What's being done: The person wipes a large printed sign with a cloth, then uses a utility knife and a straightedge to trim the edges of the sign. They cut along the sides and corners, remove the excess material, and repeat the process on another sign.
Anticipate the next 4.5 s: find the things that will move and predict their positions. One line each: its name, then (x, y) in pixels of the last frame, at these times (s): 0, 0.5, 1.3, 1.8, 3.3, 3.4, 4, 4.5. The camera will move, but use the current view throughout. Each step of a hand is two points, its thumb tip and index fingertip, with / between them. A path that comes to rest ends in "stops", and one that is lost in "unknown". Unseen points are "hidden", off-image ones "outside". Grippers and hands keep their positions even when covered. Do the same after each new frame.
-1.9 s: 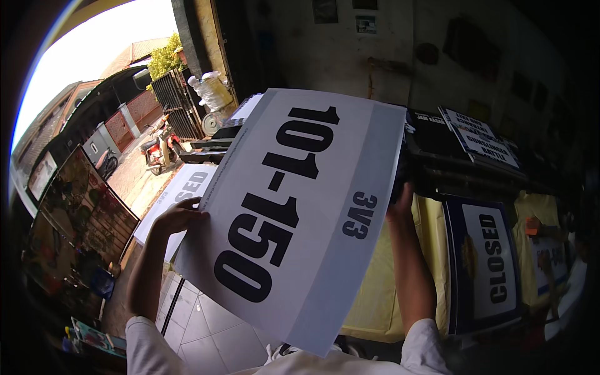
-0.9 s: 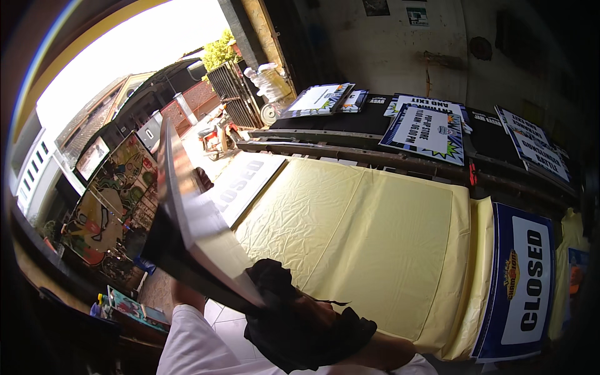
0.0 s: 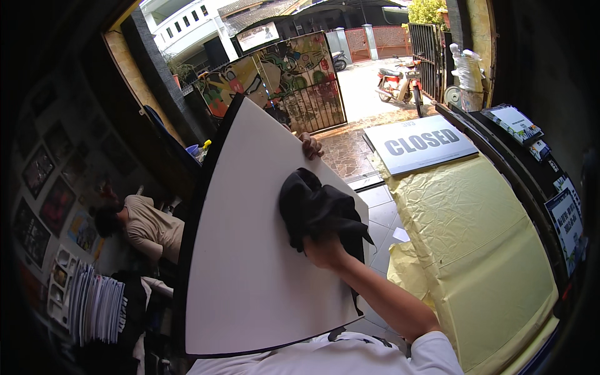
white 101-150 sign board: (267, 234) (267, 264) (262, 263) (247, 273) (257, 170) (285, 182) (478, 167) (496, 246)
black wiping cloth: (319, 214) (280, 211) (338, 236) (308, 204) (372, 330) (374, 331) (441, 353) (489, 360)
left hand: (250, 237)/(257, 245) (247, 244)/(252, 249) (245, 238)/(246, 238) (244, 238)/(244, 236) (263, 105)/(263, 92) (269, 98)/(269, 85) (491, 67)/(468, 67) (547, 228)/(536, 219)
right hand: (294, 241)/(289, 218) (269, 228)/(261, 206) (320, 239)/(318, 234) (300, 216)/(298, 212) (378, 319)/(377, 323) (380, 319)/(377, 323) (434, 358)/(431, 356) unknown

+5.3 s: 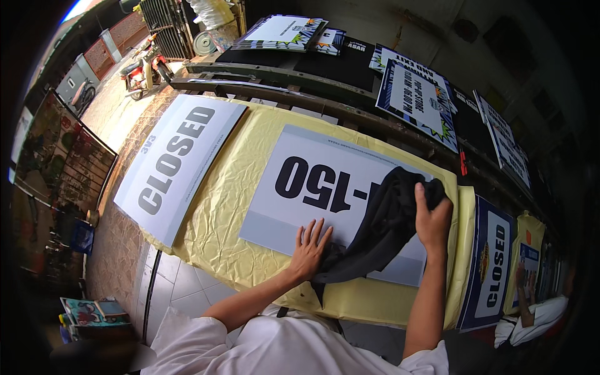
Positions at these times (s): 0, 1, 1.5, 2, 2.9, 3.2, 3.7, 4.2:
white 101-150 sign board: (339, 202) (343, 214) (339, 215) (339, 213) (335, 211) (333, 208) (350, 210) (336, 210)
black wiping cloth: (386, 220) (295, 185) (290, 185) (385, 224) (336, 223) (318, 206) (272, 252) (287, 248)
left hand: (323, 252)/(329, 225) (334, 258)/(320, 235) (335, 264)/(311, 224) (324, 263)/(300, 222) (335, 277)/(319, 229) (335, 275)/(330, 249) (375, 315)/(381, 302) (254, 252)/(242, 239)
right hand: (422, 188)/(427, 188) (275, 191)/(277, 168) (271, 191)/(276, 166) (371, 213)/(387, 197) (319, 216)/(331, 193) (300, 204)/(305, 179) (273, 269)/(249, 254) (270, 258)/(260, 236)

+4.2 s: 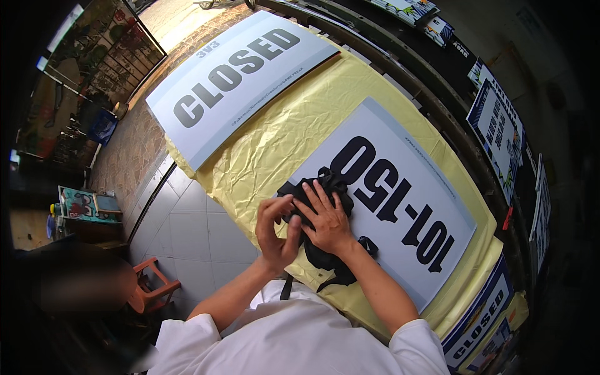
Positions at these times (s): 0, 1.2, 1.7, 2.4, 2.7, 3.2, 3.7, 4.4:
white 101-150 sign board: (389, 202) (389, 202) (384, 200) (396, 208) (399, 214) (397, 214) (395, 213) (398, 209)
black wiping cloth: (323, 217) (356, 158) (365, 136) (425, 206) (363, 178) (426, 257) (353, 233) (348, 230)
left hand: (296, 217)/(288, 197) (334, 182)/(311, 139) (353, 186)/(333, 146) (344, 179)/(324, 140) (333, 171)/(319, 136) unknown
right hand: (301, 221)/(300, 193) (346, 136)/(365, 118) (356, 115)/(370, 100) (418, 202)/(437, 188) (346, 176)/(369, 156) (407, 270)/(427, 252) (339, 239)/(360, 220) (335, 225)/(352, 205)

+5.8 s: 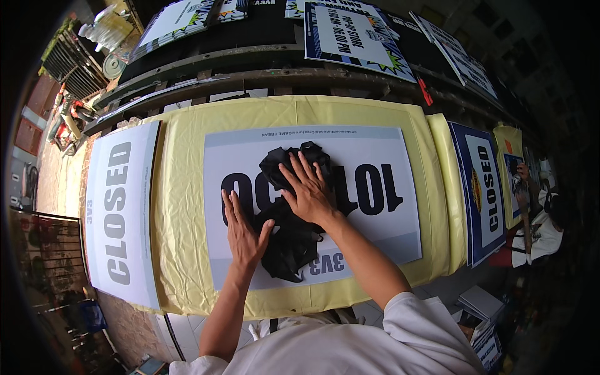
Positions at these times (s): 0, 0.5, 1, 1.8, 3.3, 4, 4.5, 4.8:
white 101-150 sign board: (314, 199) (299, 197) (278, 206) (262, 210) (266, 225) (266, 225) (266, 216) (276, 209)
black wiping cloth: (293, 197) (300, 159) (251, 159) (348, 159) (351, 236) (268, 212) (251, 175) (262, 168)
left hand: (276, 222)/(233, 192) (280, 239)/(231, 202) (286, 232)/(234, 199) (283, 226)/(231, 197) (171, 287)/(170, 279) (233, 262)/(209, 252) (271, 247)/(228, 221) (271, 243)/(225, 219)
right hand: (284, 192)/(283, 164) (288, 153)/(299, 129) (251, 126)/(261, 109) (374, 144)/(388, 136) (366, 164)/(364, 212) (252, 197)/(255, 163) (229, 194)/(224, 172) (251, 164)/(254, 144)

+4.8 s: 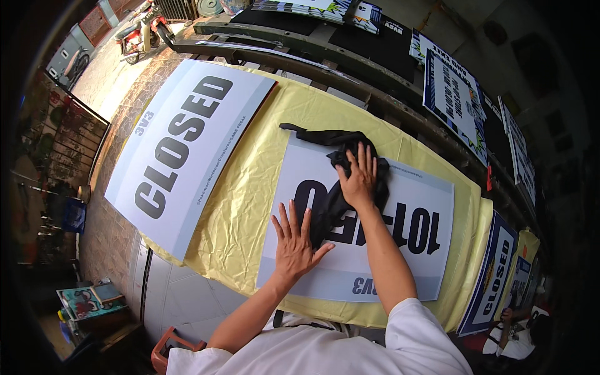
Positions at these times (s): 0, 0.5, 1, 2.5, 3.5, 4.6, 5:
white 101-150 sign board: (361, 220) (370, 229) (388, 235) (366, 220) (365, 193) (391, 245) (377, 244)
black wiping cloth: (349, 176) (433, 280) (455, 315) (490, 298) stops
left hand: (333, 246)/(306, 207) (323, 235)/(301, 203) (344, 269)/(351, 253) (258, 230)/(226, 221) (222, 247)/(225, 230) (273, 139)/(277, 131) (282, 158)/(288, 154)
right hand: (342, 169)/(353, 153) (433, 272)/(443, 268) (476, 314)/(472, 313) (427, 261)/(439, 259) (429, 273)/(431, 260) (490, 246)/(494, 242) (475, 255)/(477, 248)

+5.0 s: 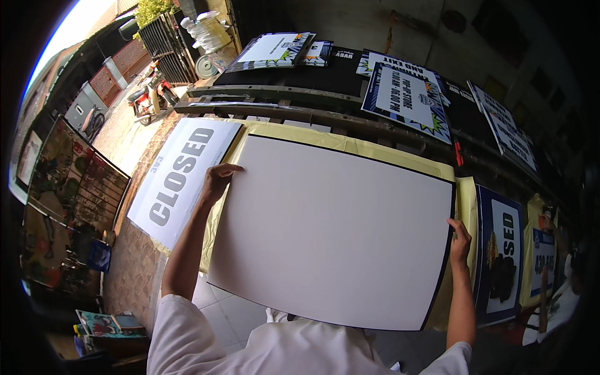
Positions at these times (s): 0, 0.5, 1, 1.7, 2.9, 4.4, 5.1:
red utility knife: (458, 154) (458, 154) (458, 154) (458, 154) (447, 211) (427, 194) (427, 207)
left hand: (238, 173)/(242, 170) (256, 183)/(264, 178) (325, 227)/(327, 215) (378, 237)/(373, 209) (381, 222)/(379, 198) (416, 200)/(417, 183) (415, 199)/(417, 182)
right hand: (453, 229)/(450, 219) (441, 227)/(437, 217) (394, 253)/(396, 242) (408, 231)/(414, 224) (443, 218)/(449, 210) (418, 215)/(426, 197) (419, 231)/(427, 211)

